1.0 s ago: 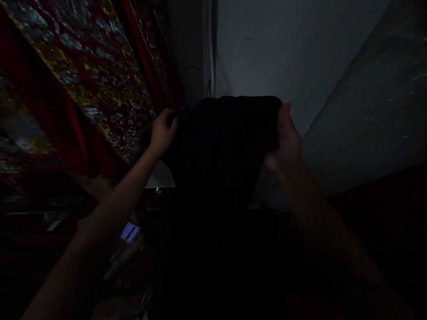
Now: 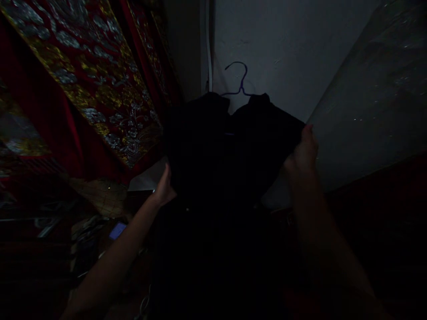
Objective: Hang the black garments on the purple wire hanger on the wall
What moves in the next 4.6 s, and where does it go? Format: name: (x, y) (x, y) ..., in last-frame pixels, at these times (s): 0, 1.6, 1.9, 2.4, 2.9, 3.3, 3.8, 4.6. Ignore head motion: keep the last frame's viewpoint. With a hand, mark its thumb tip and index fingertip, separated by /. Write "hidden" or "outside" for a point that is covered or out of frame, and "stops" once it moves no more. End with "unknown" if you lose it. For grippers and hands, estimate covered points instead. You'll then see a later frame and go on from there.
black short-sleeved garment: (220, 182) (211, 195) (204, 195) (216, 185) (221, 200) (214, 200) (207, 210) (215, 241)
purple wire hanger: (241, 92) (219, 113) stops
right hand: (305, 125)/(292, 125) (208, 200)/(207, 203) (214, 197)/(214, 207) (211, 192)/(209, 200) (223, 137)/(222, 149) (217, 145)/(216, 155) (213, 178)/(212, 188) (217, 180)/(214, 183)

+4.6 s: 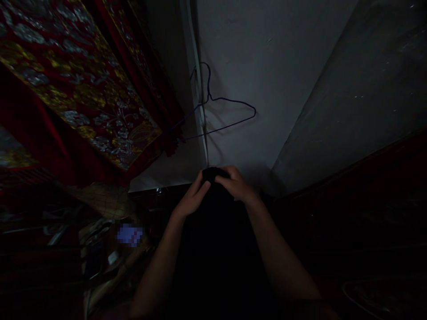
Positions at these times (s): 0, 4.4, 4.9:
black short-sleeved garment: (217, 236) (224, 203) (205, 201)
purple wire hanger: (210, 107) (197, 114) (179, 110)
left hand: (211, 184)/(214, 177) (199, 109)/(210, 119) (186, 105)/(184, 122)
right hand: (215, 174)/(212, 177) (257, 178)/(248, 167) (229, 227)/(222, 221)

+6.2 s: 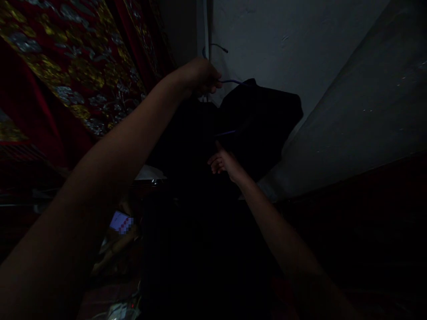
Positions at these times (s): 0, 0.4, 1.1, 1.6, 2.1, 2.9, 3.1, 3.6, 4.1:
black short-sleeved garment: (210, 185) (202, 182) (210, 181) (207, 183) (203, 194) (205, 196) (206, 215) (206, 217) (193, 210)
purple wire hanger: (213, 80) (201, 100) (195, 98) stops
left hand: (211, 77)/(208, 87) (205, 119)/(203, 111) (206, 196)/(210, 194) (210, 195)/(213, 197) (200, 131)/(206, 132) (171, 168)/(168, 173) (187, 171)/(187, 173) (203, 186)/(203, 196) (169, 180)/(163, 184)
right hand: (214, 143)/(210, 166) (211, 179)/(210, 186) (207, 189)/(212, 200) (211, 132)/(213, 142) (207, 128)/(207, 139) (221, 175)/(220, 184) (207, 182)/(211, 181) (220, 151)/(211, 142) (228, 146)/(224, 147)

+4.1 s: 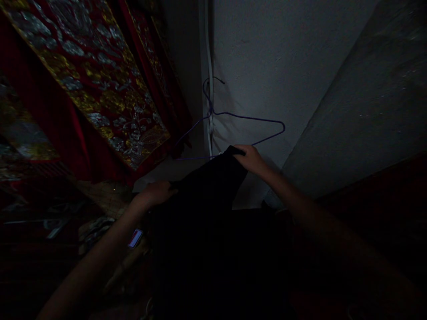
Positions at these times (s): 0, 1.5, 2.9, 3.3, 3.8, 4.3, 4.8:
black short-sleeved garment: (204, 218) (203, 215) (214, 198) (223, 190) (214, 193) (195, 224) (213, 218)
purple wire hanger: (213, 123) (215, 119) (207, 114) (210, 103) (198, 104) (190, 153) (206, 129)
left hand: (178, 190)/(172, 193) (171, 143)/(175, 136) (174, 129)/(174, 128) (178, 116)/(179, 108) (179, 122)/(177, 116) (190, 140)/(198, 147) (180, 127)/(186, 122)
right hand: (234, 154)/(229, 155) (232, 152)/(238, 158) (275, 120)/(255, 131) (276, 114)/(271, 123) (251, 107)/(243, 121) (226, 186)/(217, 184) (257, 147)/(255, 156)

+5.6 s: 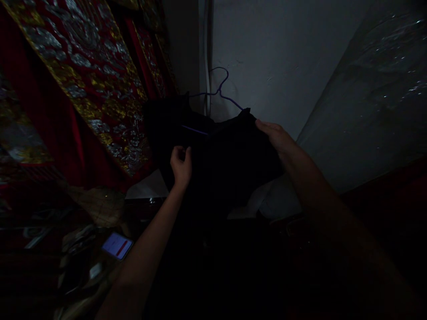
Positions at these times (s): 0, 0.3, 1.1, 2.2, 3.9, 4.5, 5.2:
black short-sleeved garment: (210, 196) (214, 205) (215, 215) (216, 197) (206, 217) (212, 237) (217, 224)
purple wire hanger: (218, 96) (217, 114) (212, 123) (215, 126) stops
left hand: (190, 148)/(185, 152) (197, 166)/(194, 166) (200, 180)/(198, 181) (214, 211)/(216, 202) unknown
right hand: (253, 120)/(249, 126) (256, 134)/(253, 140) (253, 141)/(249, 149) (217, 208)/(216, 218) (218, 188)/(216, 196) (224, 200)/(224, 209) (220, 155)/(216, 153)

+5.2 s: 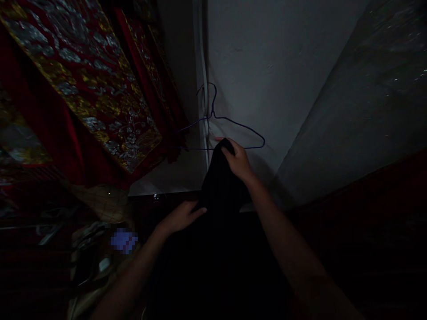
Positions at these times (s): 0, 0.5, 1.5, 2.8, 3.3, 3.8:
black short-sleeved garment: (219, 218) (210, 218) (212, 223) (223, 200) (219, 184) (235, 210)
purple wire hanger: (215, 124) (215, 124) (215, 124) (211, 117) (208, 101) (204, 128)
left hand: (207, 208)/(209, 208) (174, 170)/(169, 176) (174, 169)/(169, 171) (186, 131)/(189, 123) (187, 122)/(186, 123) (199, 118)/(210, 130)
right hand: (220, 149)/(215, 147) (233, 151)/(243, 159) (233, 157)/(237, 165) unknown

